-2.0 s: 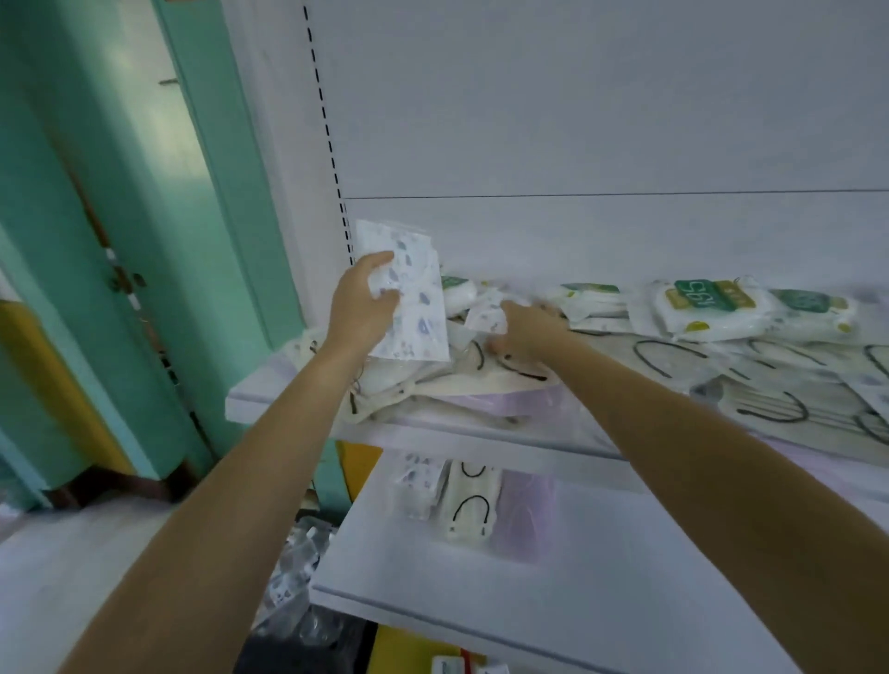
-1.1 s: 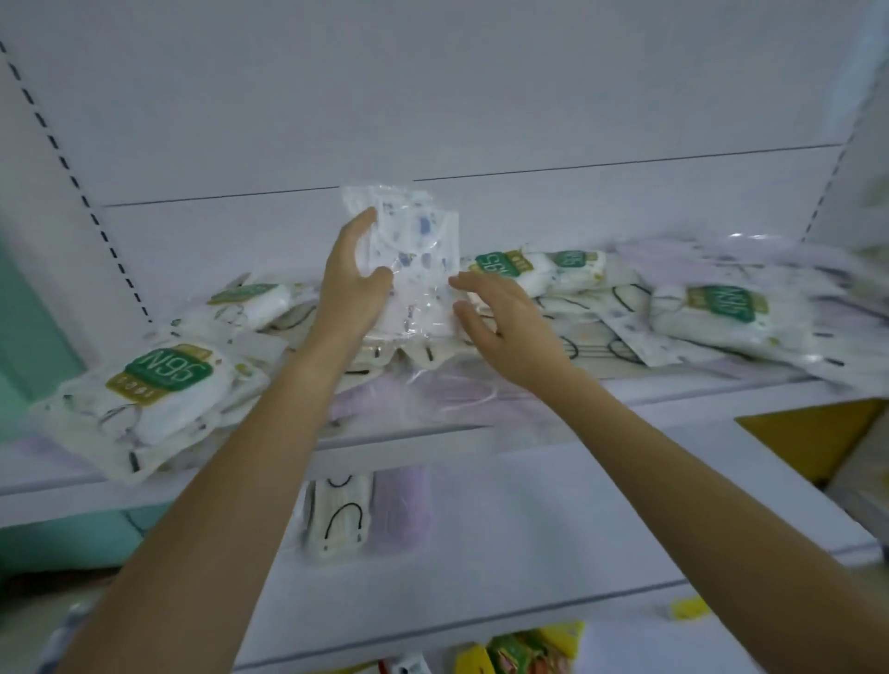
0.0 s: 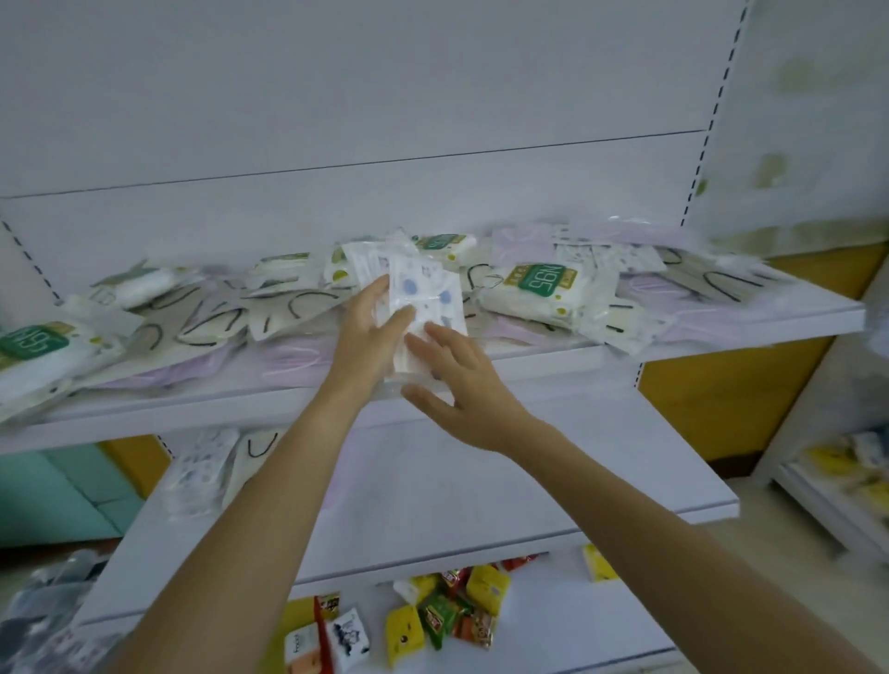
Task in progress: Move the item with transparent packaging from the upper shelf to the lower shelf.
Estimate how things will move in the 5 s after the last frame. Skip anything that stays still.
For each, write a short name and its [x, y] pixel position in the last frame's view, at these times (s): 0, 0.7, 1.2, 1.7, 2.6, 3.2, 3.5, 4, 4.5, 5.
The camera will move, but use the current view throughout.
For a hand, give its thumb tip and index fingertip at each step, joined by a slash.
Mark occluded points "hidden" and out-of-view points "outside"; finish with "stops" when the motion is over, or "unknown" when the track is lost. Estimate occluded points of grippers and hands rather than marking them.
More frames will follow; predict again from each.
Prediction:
blue-patterned white masks in clear wrappers: [420, 306] [588, 324] [596, 336] [614, 380] [617, 276] [554, 250] [591, 235] [562, 230] [537, 235] [565, 225]
left hand: [410, 300]/[398, 275] [568, 325]/[563, 288] [578, 346]/[561, 309] [602, 396]/[579, 360] [611, 280]/[589, 243] [549, 245]/[524, 223] [562, 209]/[569, 222] [554, 239]/[522, 206] [525, 234]/[508, 198] [573, 189]/[532, 198]
right hand: [406, 385]/[408, 343] [658, 376]/[648, 360] [679, 400]/[656, 369] [733, 444]/[720, 397] [686, 280]/[664, 265] [641, 243]/[629, 250] [656, 224]/[636, 228] [607, 255]/[579, 244] [592, 247]/[589, 233] [612, 192]/[594, 198]

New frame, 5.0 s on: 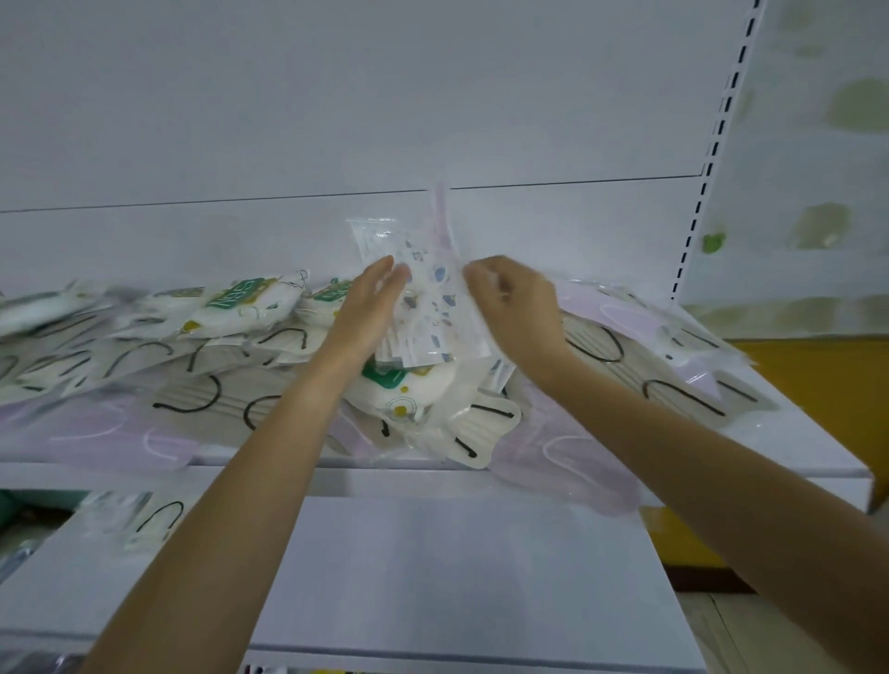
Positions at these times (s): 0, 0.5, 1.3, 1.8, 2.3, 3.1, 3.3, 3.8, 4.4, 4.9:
blue-patterned white masks in clear wrappers: [421, 299] [417, 329] [412, 326] [90, 600] outside outside [39, 527] [118, 472] [120, 471] [115, 485]
left hand: [419, 257]/[403, 258] [400, 329]/[353, 252] [356, 327]/[339, 284] [60, 617]/outside outside outside [2, 550]/[17, 525] [96, 479]/[108, 470] [98, 474]/[106, 457] [16, 516]/[16, 497]
right hand: [473, 265]/[463, 267] [510, 347]/[532, 315] [513, 247]/[482, 179] [146, 547]/[149, 466] outside outside/[52, 559] [37, 548]/[82, 521] [113, 496]/[137, 471] [110, 494]/[137, 475] [52, 559]/[96, 521]

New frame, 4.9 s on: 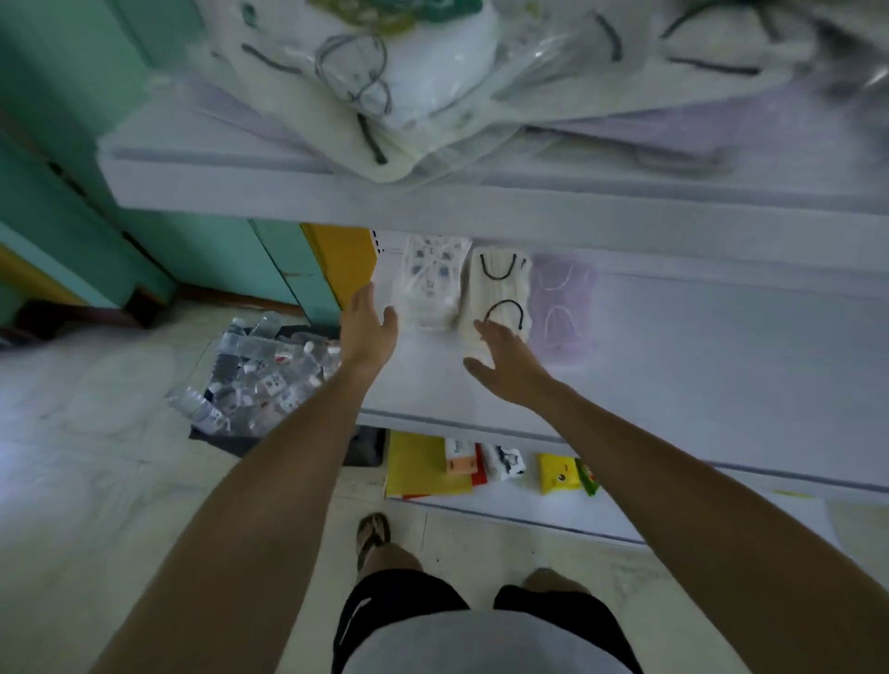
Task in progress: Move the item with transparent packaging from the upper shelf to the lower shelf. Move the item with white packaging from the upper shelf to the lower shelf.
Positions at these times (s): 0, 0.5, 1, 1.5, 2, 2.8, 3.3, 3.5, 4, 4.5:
gray masks with black loops in clear wrappers: hidden hidden hidden outside outside outside [843, 211] outside outside outside
left hand: [388, 304]/[365, 282] [437, 359]/[438, 321] [827, 269]/[836, 164] outside outside [887, 199]/[841, 151] [757, 285]/[687, 126] [867, 280]/outside outside outside
right hand: [465, 358]/[479, 319] [530, 419]/[511, 364] outside/[842, 311] outside outside outside outside outside outside outside

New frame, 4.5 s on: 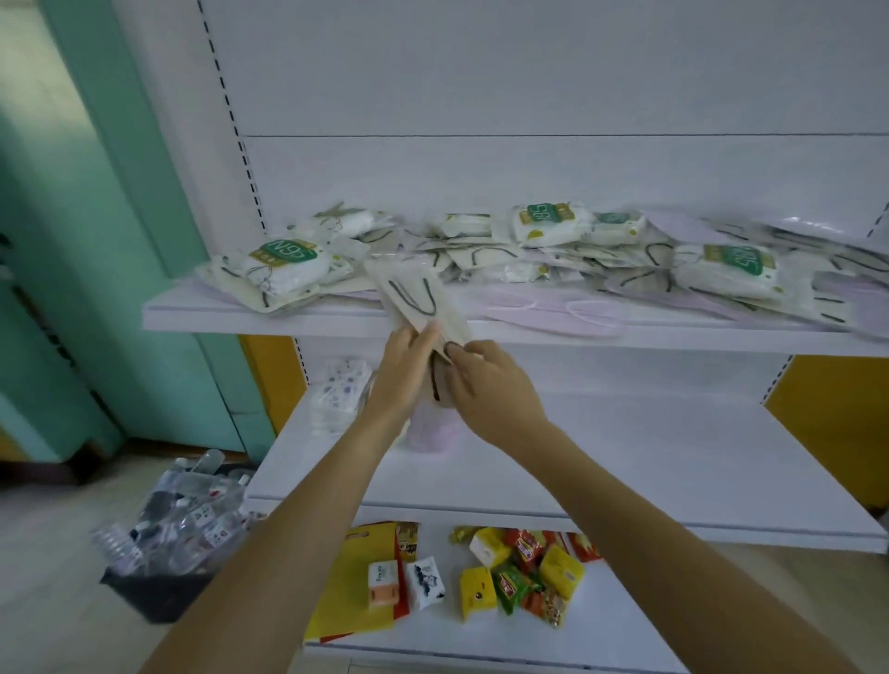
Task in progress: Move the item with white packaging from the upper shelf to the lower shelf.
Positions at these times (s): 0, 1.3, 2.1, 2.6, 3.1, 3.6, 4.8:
gray masks with black loops in clear wrappers: [428, 327] [331, 228] [307, 232] [347, 210] [520, 255] [585, 294] [682, 348]
left hand: [436, 329]/[447, 329] [313, 200]/[315, 213] [294, 241]/[264, 182] [325, 195]/[326, 185] [492, 265]/[500, 219] [560, 301]/[557, 263] [659, 344]/[628, 320]
right hand: [451, 364]/[447, 351] [375, 235]/[360, 221] [363, 247]/[370, 243] [447, 177]/[444, 147] [593, 272]/[591, 248] [650, 324]/[659, 304] [754, 317]/[742, 299]

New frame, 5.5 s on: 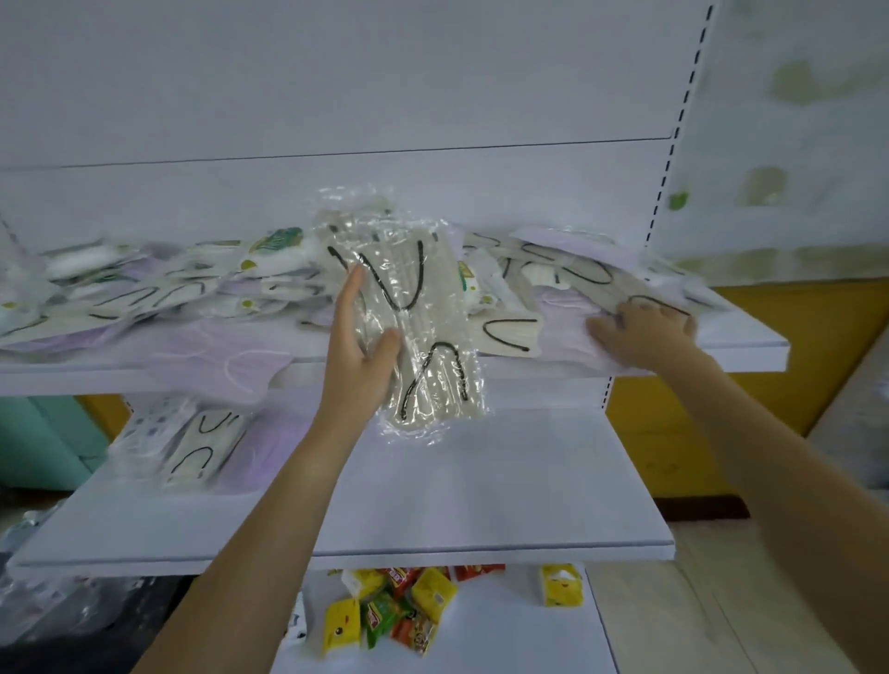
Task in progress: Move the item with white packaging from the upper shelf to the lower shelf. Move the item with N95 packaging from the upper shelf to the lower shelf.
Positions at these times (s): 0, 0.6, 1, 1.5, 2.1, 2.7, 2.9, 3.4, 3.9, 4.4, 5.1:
gray masks with black loops in clear wrappers: [414, 327] [492, 332] [476, 318] [432, 307] [444, 314] [490, 324] [445, 360] [261, 518] [266, 546] [336, 466] [316, 455]
left hand: [389, 335]/[362, 273] [494, 326]/[480, 288] [491, 317]/[485, 327] [430, 314]/[362, 248] [437, 315]/[408, 240] [514, 316]/[513, 331] [448, 352]/[403, 286] [219, 507]/[179, 443] [204, 561]/[207, 543] [250, 490]/[255, 465] [247, 491]/[259, 485]
right hand: [593, 320]/[620, 312] [627, 317]/[638, 346] [515, 341]/[524, 367] [566, 311]/[559, 320] [545, 252]/[531, 250] [515, 384]/[509, 387] [511, 352]/[510, 316] [246, 496]/[277, 414] [244, 573]/[267, 529] [316, 470]/[330, 459] [308, 459]/[340, 444]

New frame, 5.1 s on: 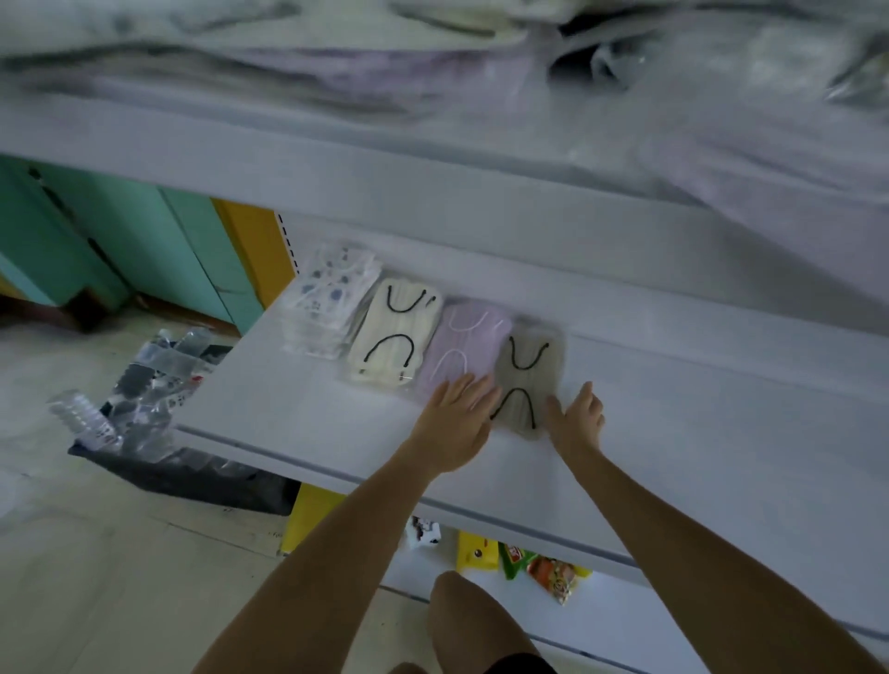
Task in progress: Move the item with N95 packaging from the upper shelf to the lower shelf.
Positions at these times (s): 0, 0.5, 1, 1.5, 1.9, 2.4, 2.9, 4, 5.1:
left hand: [479, 429]/[478, 415] [472, 431]/[507, 352] unknown
right hand: [549, 397]/[589, 385] [564, 540]/[546, 456] outside outside unknown

